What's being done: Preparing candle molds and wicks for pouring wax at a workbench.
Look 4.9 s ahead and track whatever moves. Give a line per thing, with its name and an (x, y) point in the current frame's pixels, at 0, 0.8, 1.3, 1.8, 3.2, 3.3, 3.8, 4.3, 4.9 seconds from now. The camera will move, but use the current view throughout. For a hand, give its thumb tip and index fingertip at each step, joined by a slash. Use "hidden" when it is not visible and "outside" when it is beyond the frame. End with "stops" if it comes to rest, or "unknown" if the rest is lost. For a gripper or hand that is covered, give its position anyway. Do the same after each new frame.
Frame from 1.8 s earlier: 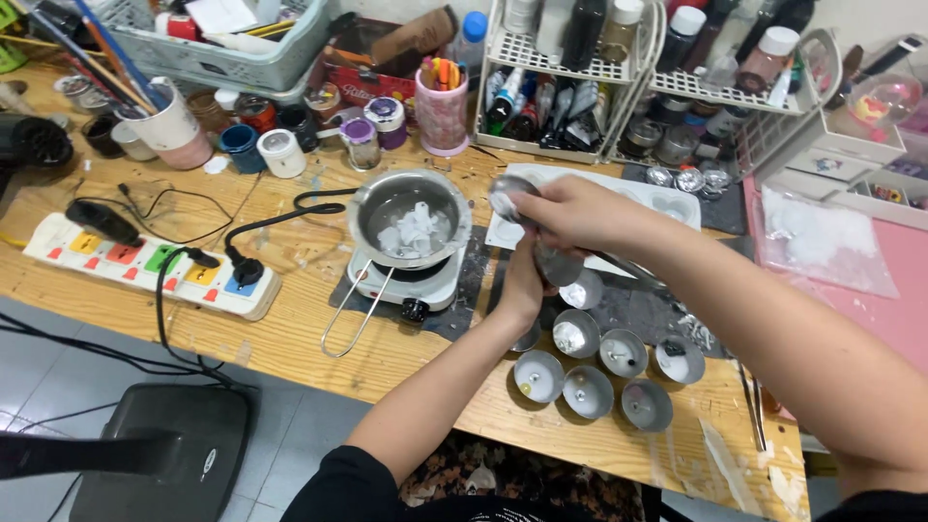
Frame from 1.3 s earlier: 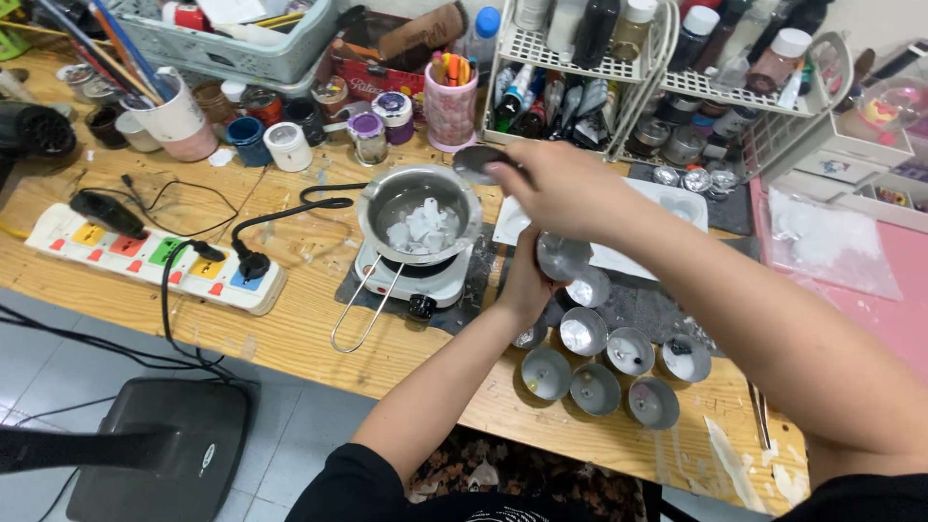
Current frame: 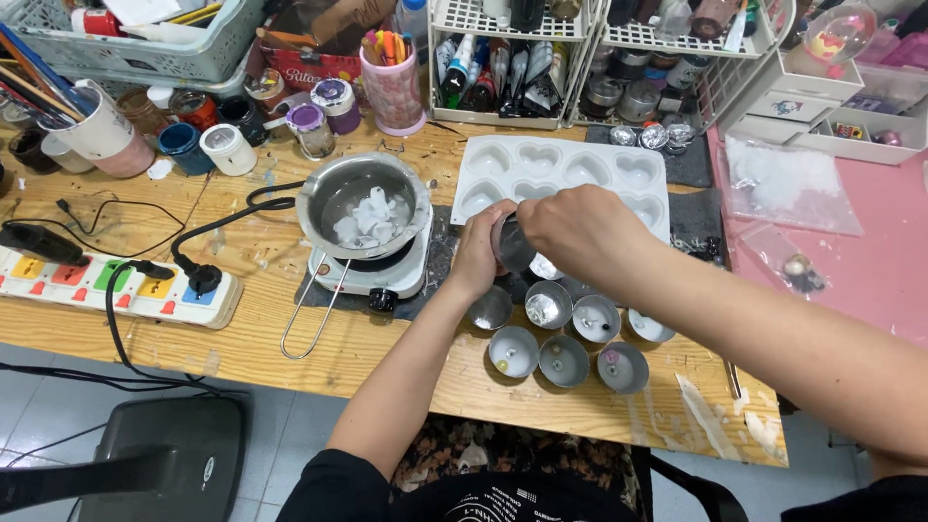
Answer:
metal spoon: (516, 232) (535, 225) (533, 218) (533, 241) (474, 189) (436, 171) (424, 151) (546, 175) (541, 195)
left hand: (493, 207)/(525, 220) (489, 206)/(529, 216) (494, 204)/(521, 230) (513, 215)/(529, 244) (472, 212)/(499, 232) (478, 205)/(513, 232) (478, 203)/(521, 222) (475, 203)/(522, 225) (470, 202)/(514, 219)
right hand: (553, 227)/(555, 222) (563, 231)/(564, 220) (578, 225)/(573, 213) (578, 249)/(581, 241) (468, 191)/(495, 232) (427, 180)/(471, 214) (435, 159)/(446, 156) (527, 198)/(545, 199) (510, 217)/(590, 207)

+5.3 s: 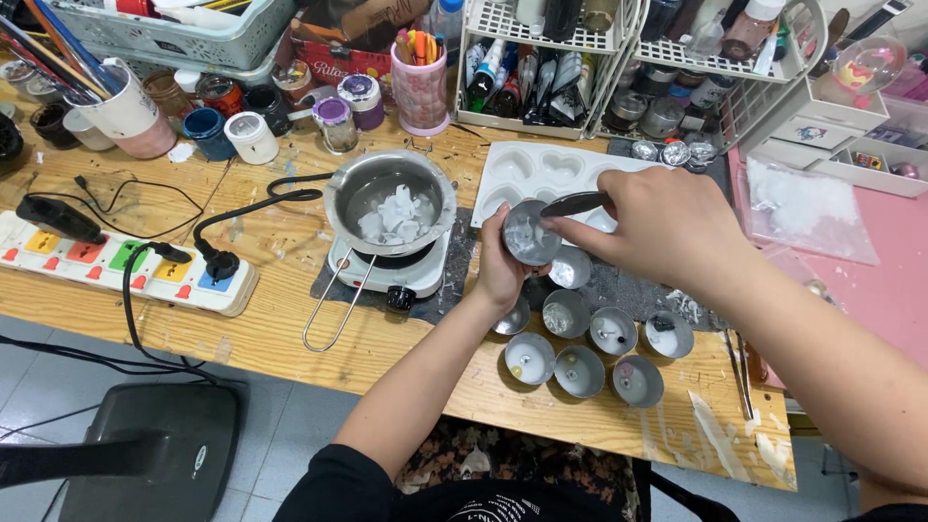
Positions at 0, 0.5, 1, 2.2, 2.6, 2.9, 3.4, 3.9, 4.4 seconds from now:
metal spoon: (583, 203) (560, 237) (551, 243) (567, 233) (566, 232) (555, 238) (556, 237) (549, 248) (558, 241)
small metal candle tin: (531, 233) (546, 240) (543, 250) (555, 249) (553, 248) (544, 241) (554, 255) (541, 245) (549, 253)
left hand: (496, 208)/(538, 207) (516, 209)/(559, 220) (524, 214)/(557, 227) (535, 214)/(546, 249) (530, 213)/(554, 246) (521, 215)/(552, 220) (532, 223)/(564, 236) (514, 213)/(550, 221) (526, 218)/(559, 236)
right hand: (557, 238)/(629, 222) (622, 250)/(594, 217) (605, 241)/(608, 241) (580, 231)/(594, 233) (579, 238)/(590, 243) (598, 235)/(599, 229) (581, 235)/(596, 227) (558, 252)/(594, 260) (603, 246)/(606, 247)

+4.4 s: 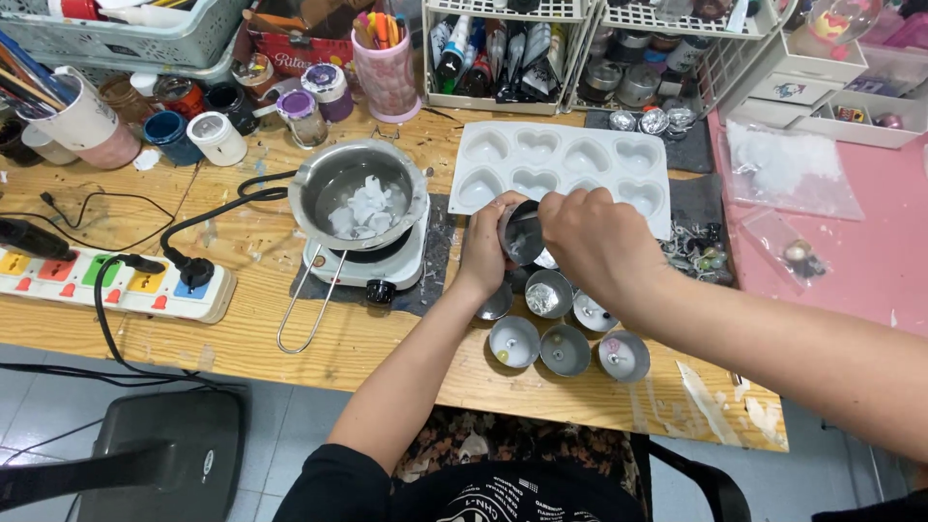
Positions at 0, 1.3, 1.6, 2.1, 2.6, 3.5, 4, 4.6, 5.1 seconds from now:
metal spoon: (528, 220) (650, 196) (690, 194) (636, 217) (630, 228) (626, 236) (646, 227) (649, 245) (711, 237)
small metal candle tin: (522, 233) (563, 219) (606, 243) (601, 253) stops
short candle wick: hidden hidden hidden hidden (567, 240) (580, 235) (586, 235) (556, 213) hidden
left hand: (495, 199)/(531, 215) (565, 232)/(550, 180) (604, 276)/(598, 215) (600, 249)/(599, 210) (594, 231)/(590, 221) (584, 229)/(580, 233) (589, 232)/(583, 232) (553, 210)/(556, 219) (448, 162)/(437, 164)
right hand: (574, 222)/(577, 222) (607, 215)/(601, 213) (646, 201)/(641, 205) (610, 226)/(606, 222) (602, 233)/(597, 227) (603, 241)/(603, 229) (599, 241)/(595, 236) (594, 256)/(595, 253) (663, 228)/(665, 225)

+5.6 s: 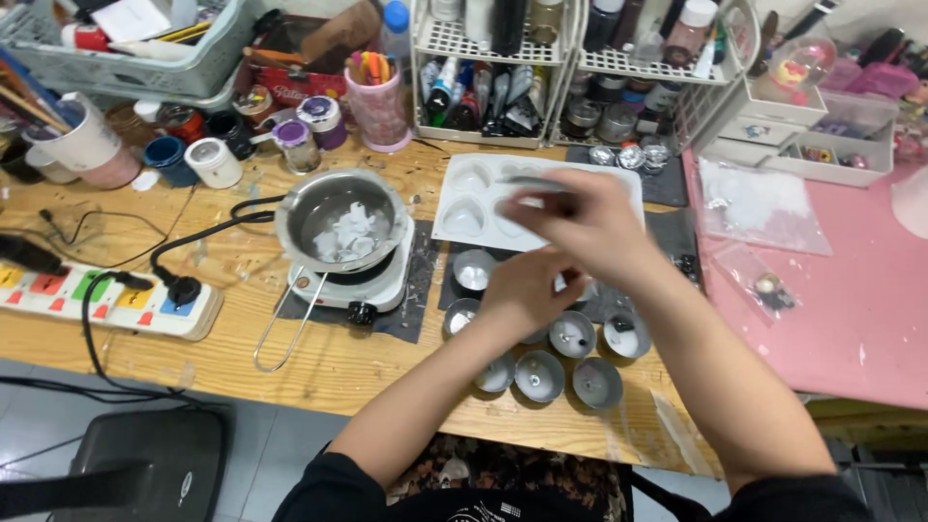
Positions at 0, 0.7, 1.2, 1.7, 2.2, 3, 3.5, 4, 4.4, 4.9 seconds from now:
metal spoon: (548, 193) (715, 202) (702, 247) (627, 255) (647, 247) (546, 220) (540, 229) (544, 231) (546, 236) (551, 239)
small metal candle tin: (581, 287) (581, 287) (581, 287) (603, 273) (586, 248) (546, 229) (541, 235) (544, 243) (542, 240) (551, 250)
left hand: (585, 280)/(576, 274) (601, 274)/(594, 270) (615, 252)/(611, 244) (589, 301)/(593, 251) (591, 283)/(591, 222) (513, 213)/(541, 204) (510, 210)/(540, 212) (520, 209)/(548, 228) (524, 208)/(553, 221) (530, 212)/(559, 233)
right hand: (512, 213)/(514, 202) (669, 213)/(651, 215) (678, 254)/(668, 244) (622, 281)/(629, 271) (662, 264)/(666, 250) (579, 231)/(582, 223) (575, 242)/(574, 239) (574, 252)/(575, 251) (580, 247)/(582, 247) (584, 258)/(586, 251)

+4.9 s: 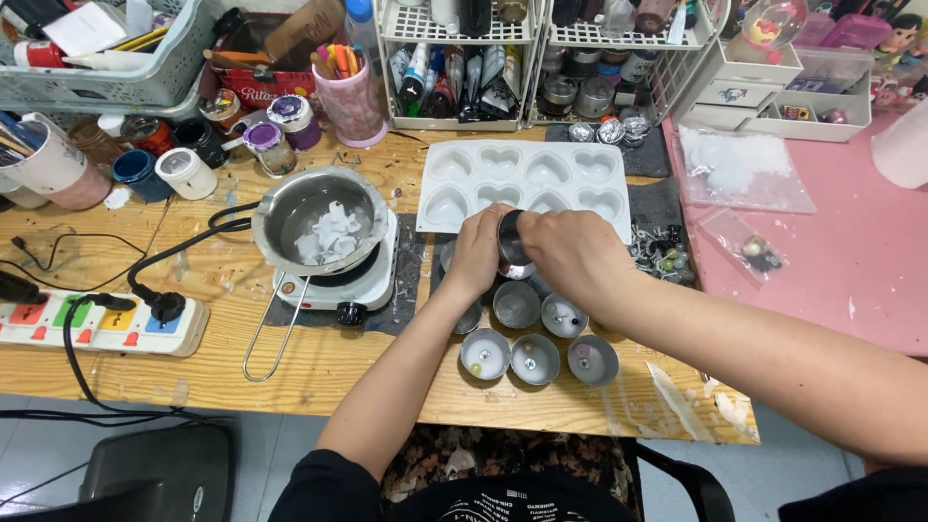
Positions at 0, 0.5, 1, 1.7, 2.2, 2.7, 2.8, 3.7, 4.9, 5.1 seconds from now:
metal spoon: (512, 229) (531, 237) (538, 220) (335, 193) (348, 183) (330, 182) (338, 179) (399, 150) (662, 235) (633, 239)
small metal candle tin: (513, 239) (527, 246) (521, 222) (494, 230) (509, 223) (507, 223) (507, 223) (503, 223) (579, 277) (579, 277)
left hand: (489, 205)/(521, 222) (505, 213)/(529, 233) (501, 208)/(524, 198) (469, 202)/(491, 209) (476, 200)/(501, 205) (498, 214)/(512, 219) (492, 215)/(507, 217) (473, 195)/(509, 200) (508, 216)/(524, 219) (553, 254)/(558, 258)
right hand: (546, 244)/(548, 237) (530, 254)/(540, 260) (525, 227)/(539, 257) (334, 216)/(368, 194) (338, 211)/(374, 194) (327, 223)/(353, 189) (343, 220)/(379, 191) (379, 187)/(396, 176) (675, 189)/(638, 210) (642, 201)/(618, 217)

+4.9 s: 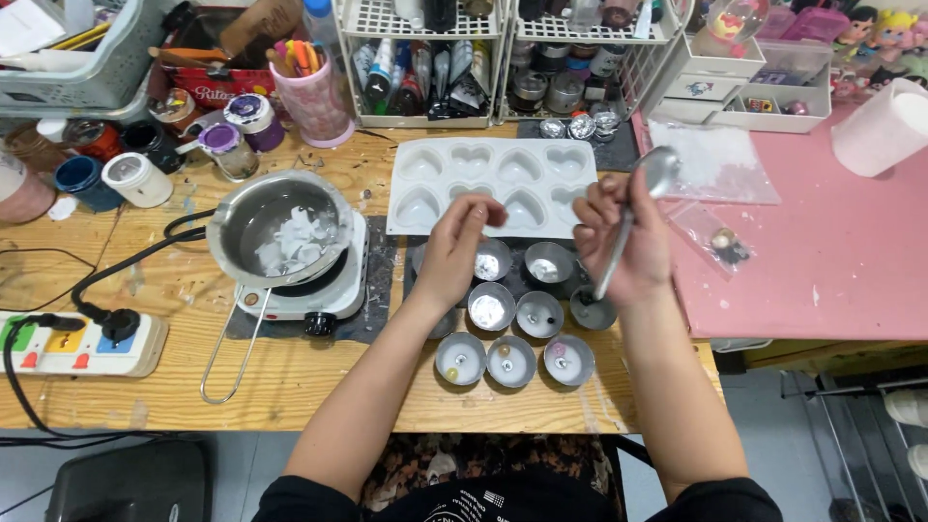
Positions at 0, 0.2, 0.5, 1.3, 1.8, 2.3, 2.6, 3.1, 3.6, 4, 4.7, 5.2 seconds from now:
metal spoon: (631, 218) (602, 223) (602, 228) (751, 230) (704, 221) (550, 256) (520, 273) (529, 301) stops
small metal candle tin with black bead: (538, 315) (538, 315) (538, 315) (545, 314) (543, 295) (488, 224) (492, 226) (494, 240) (503, 231) (502, 233) (646, 168) (670, 160)
left hand: (477, 205)/(494, 207) (525, 242)/(531, 245) (554, 283)/(537, 272) (542, 321)/(527, 294) (537, 282)/(526, 280) (471, 213)/(457, 217) (474, 211)/(462, 215) (495, 222)/(494, 210) (493, 225)/(494, 199) (498, 240)/(491, 220) (540, 221)/(537, 210) (656, 230)/(665, 219)
right hand: (643, 170)/(607, 193) (611, 183)/(588, 202) (603, 196)/(584, 206) (773, 193)/(740, 217) (729, 184)/(695, 198) (553, 267)/(554, 240) (515, 280)/(517, 258) (510, 257)/(512, 214) (520, 248)/(522, 210) (516, 250)/(522, 211) (675, 187)/(660, 173) (717, 175)/(679, 169)

